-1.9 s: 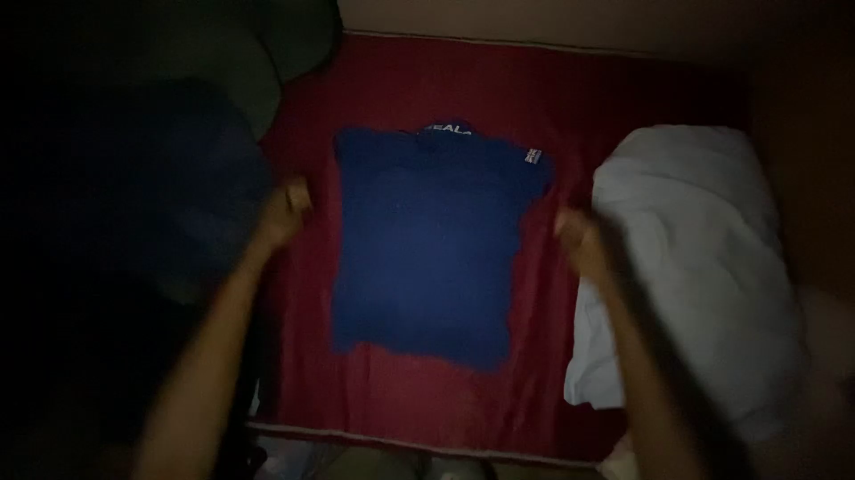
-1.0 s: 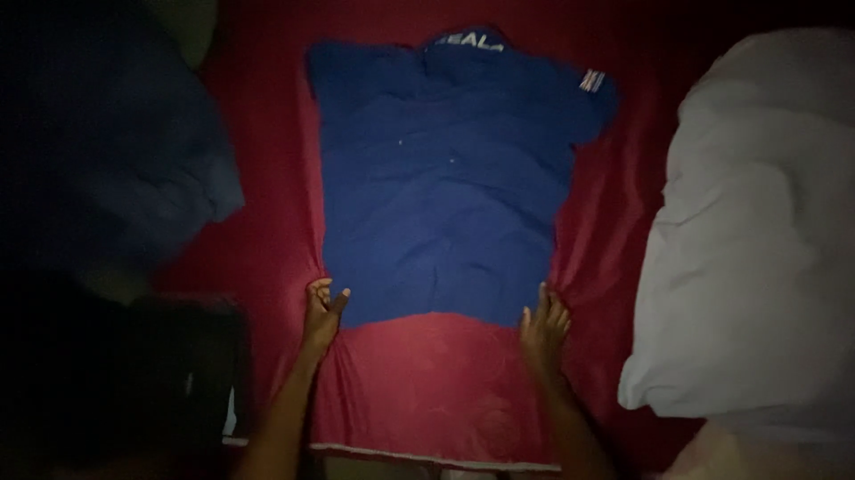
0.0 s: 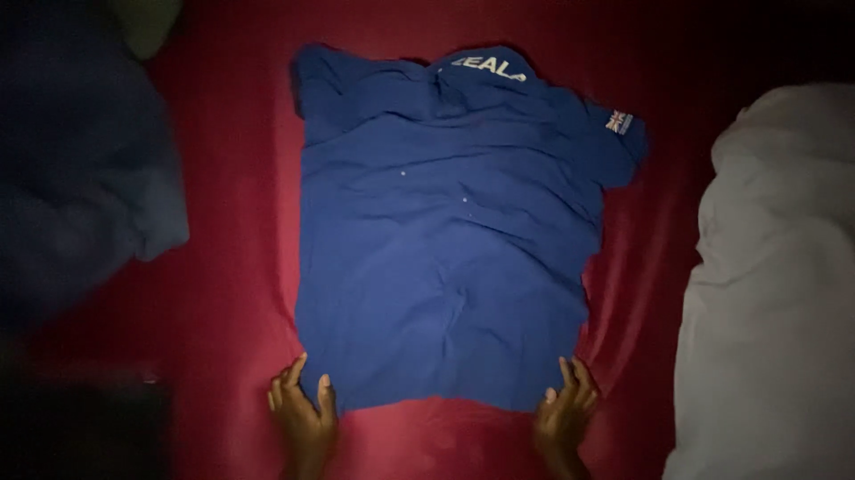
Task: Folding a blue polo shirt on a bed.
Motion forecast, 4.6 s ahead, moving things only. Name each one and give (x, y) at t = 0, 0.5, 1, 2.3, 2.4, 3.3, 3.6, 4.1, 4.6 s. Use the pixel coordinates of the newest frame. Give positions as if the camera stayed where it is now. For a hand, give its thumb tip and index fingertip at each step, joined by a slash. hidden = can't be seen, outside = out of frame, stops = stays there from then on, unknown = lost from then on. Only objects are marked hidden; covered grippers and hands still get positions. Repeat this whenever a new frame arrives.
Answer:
blue polo shirt: (448, 233) (462, 236) (449, 255) (440, 271) (441, 296) (450, 353) (454, 354) (454, 348) (439, 357)
left hand: (325, 376)/(301, 356) (319, 358)/(299, 346) (275, 383)/(255, 371) (276, 401)/(240, 367) (284, 435)/(241, 386) outside/(230, 461) outside/(245, 477) (235, 457)/(230, 466) outside
right hand: (555, 386)/(565, 361) (570, 378)/(575, 353) (530, 408)/(552, 364) (622, 385)/(617, 370) (631, 394)/(626, 376) outside/(640, 461) outside/(646, 469) outside/(636, 475) outside/(634, 474)

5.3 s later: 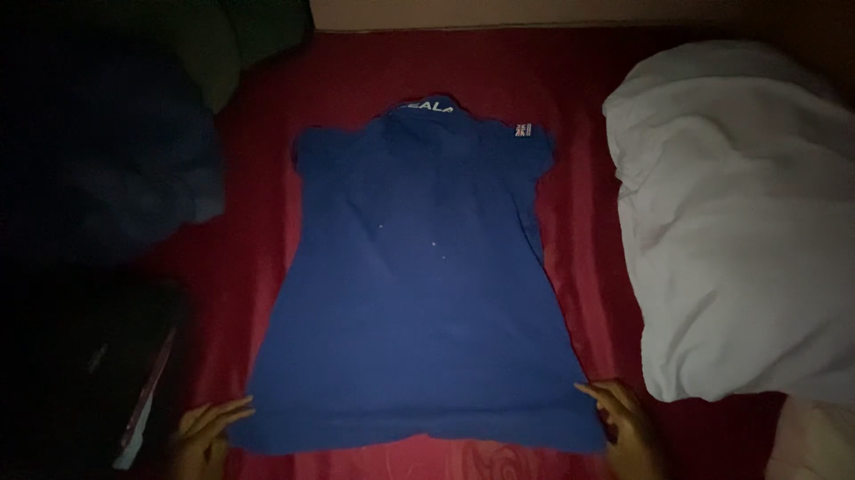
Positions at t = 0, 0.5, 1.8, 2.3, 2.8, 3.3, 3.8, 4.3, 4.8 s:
blue polo shirt: (419, 280) (423, 270) (442, 252) (423, 266) (419, 281) (419, 281) (419, 281) (425, 279) (421, 273)
left hand: (235, 429)/(254, 404) (510, 217)/(485, 221) (579, 216)/(569, 174) (560, 431)/(565, 365) (483, 438)/(492, 390) (276, 367)/(241, 331) (278, 384)/(266, 352) (261, 396)/(258, 382) (401, 235)/(381, 203)
right hand: (593, 419)/(576, 379) (571, 410)/(579, 377) (558, 420)/(574, 385) (599, 416)/(579, 396) (502, 331)/(511, 291) (501, 315)/(528, 269) (417, 362)/(432, 310) (399, 369)/(407, 314) (461, 251)/(480, 216)

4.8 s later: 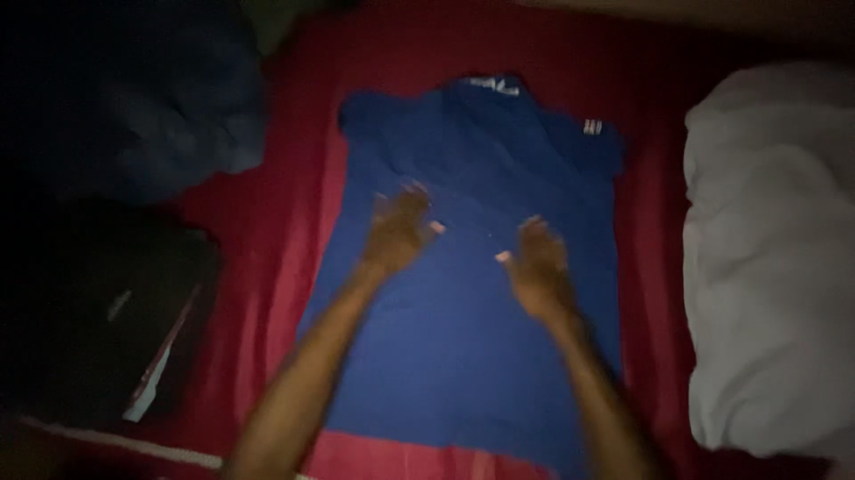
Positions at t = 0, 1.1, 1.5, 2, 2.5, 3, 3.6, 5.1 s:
blue polo shirt: (474, 273) (474, 273) (474, 273) (474, 273) (474, 273) (474, 273) (456, 278) (435, 285)
left hand: (441, 228)/(423, 190) (364, 185)/(339, 156) (448, 244)/(438, 208) (434, 282)/(427, 241) (331, 300)/(307, 261) (338, 346)/(318, 297) (255, 367)/(251, 365) (539, 173)/(540, 147)
right hand: (503, 254)/(527, 219) (564, 212)/(592, 189) (487, 244)/(502, 212) (481, 292)/(498, 255) (558, 325)/(590, 293) (526, 367)/(549, 323) (606, 417)/(599, 408) (610, 212)/(625, 200)

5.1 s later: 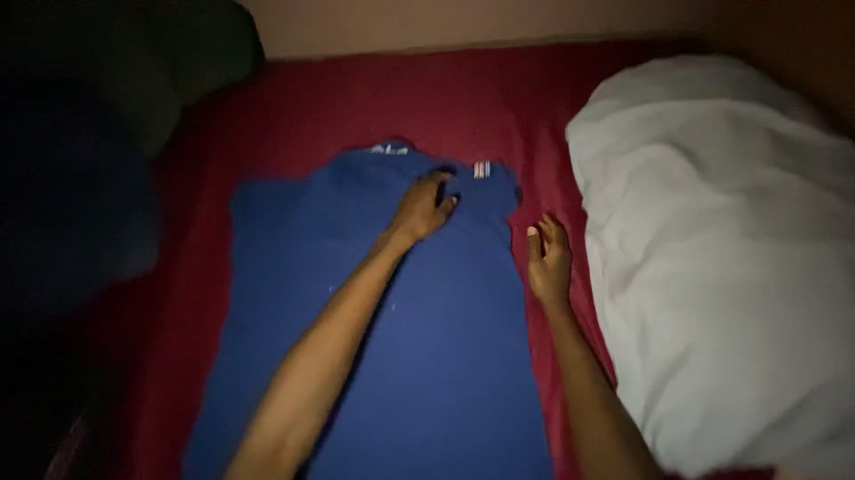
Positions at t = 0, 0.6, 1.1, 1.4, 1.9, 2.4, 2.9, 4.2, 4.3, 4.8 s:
blue polo shirt: (374, 333) (373, 278) (363, 261) (362, 245) (359, 241) (349, 237) (348, 241) (344, 233) (345, 232) (352, 230)
left hand: (455, 203)/(451, 177) (444, 172)/(445, 142) (437, 145)/(447, 135) (444, 136)/(448, 126) (442, 139)/(447, 121) (498, 157)/(504, 156) (505, 171)/(506, 171) (512, 161)/(510, 149) (518, 159)/(514, 154) (527, 151)/(517, 141)
right hand: (529, 228)/(543, 212) (510, 182)/(520, 150) (515, 161)/(519, 148) (523, 147)/(532, 137) (538, 153)/(549, 156) (523, 164)/(537, 147) (539, 151)/(544, 150) (513, 193)/(523, 207) (513, 189)/(519, 199) (530, 192)/(534, 199)

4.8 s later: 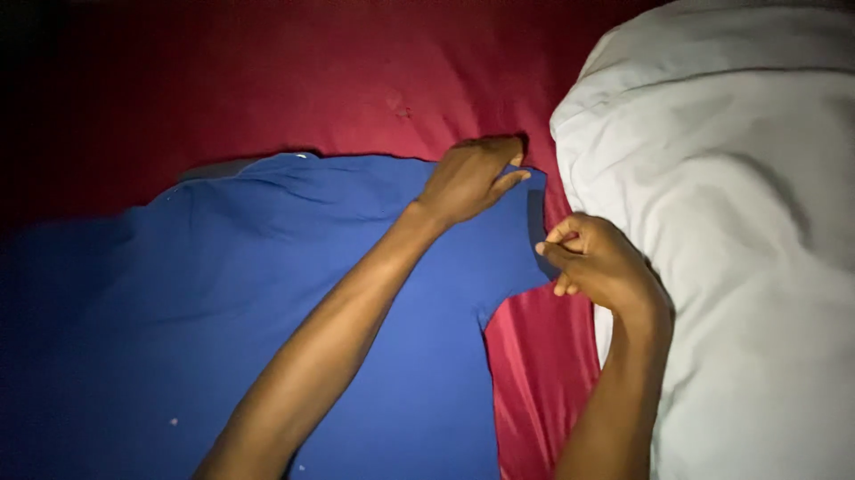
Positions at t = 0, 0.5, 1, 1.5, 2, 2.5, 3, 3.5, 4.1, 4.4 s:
blue polo shirt: (261, 360) (263, 361) (274, 380) (274, 380) (274, 380) (311, 402) (308, 401) (320, 374) (311, 386) (312, 382)
left hand: (528, 176)/(511, 158) (517, 173)/(519, 155) (417, 241)/(413, 185) (389, 230)/(393, 173) (310, 242)/(302, 194) (205, 241)/(185, 217) (225, 241)/(205, 217) (222, 155)/(233, 151) (181, 173)/(203, 143) (184, 160)/(210, 143)
right hand: (539, 245)/(545, 251) (454, 189)/(479, 134) (444, 212)/(493, 167) (441, 214)/(497, 174) (446, 218)/(499, 176) (404, 246)/(437, 183) (303, 183)/(295, 163) (328, 153)/(325, 146) (341, 144)/(341, 134) (354, 141)/(354, 128)

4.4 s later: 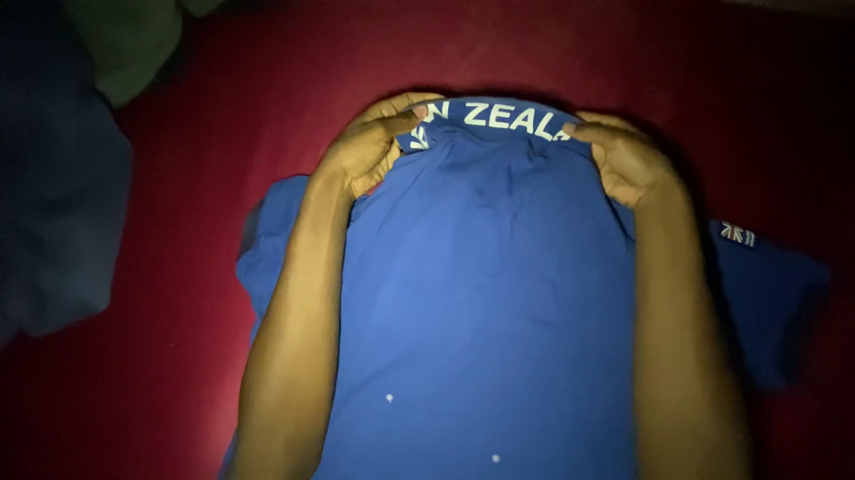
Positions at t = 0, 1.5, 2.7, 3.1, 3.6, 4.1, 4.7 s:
blue polo shirt: (484, 353) (484, 351) (484, 359) (480, 354) (480, 348) (474, 342) (476, 333)
left hand: (425, 108)/(446, 99) (456, 120)/(460, 90) (434, 173)/(441, 156) (418, 136)/(422, 118) (412, 112)/(420, 99) (425, 101)/(431, 89) (410, 94)/(434, 88)
right hand: (569, 130)/(560, 120) (574, 120)/(566, 123) (549, 141)/(569, 143) (548, 131)/(576, 158) (556, 129)/(564, 116) (557, 111)/(551, 109) (571, 101)/(558, 88)

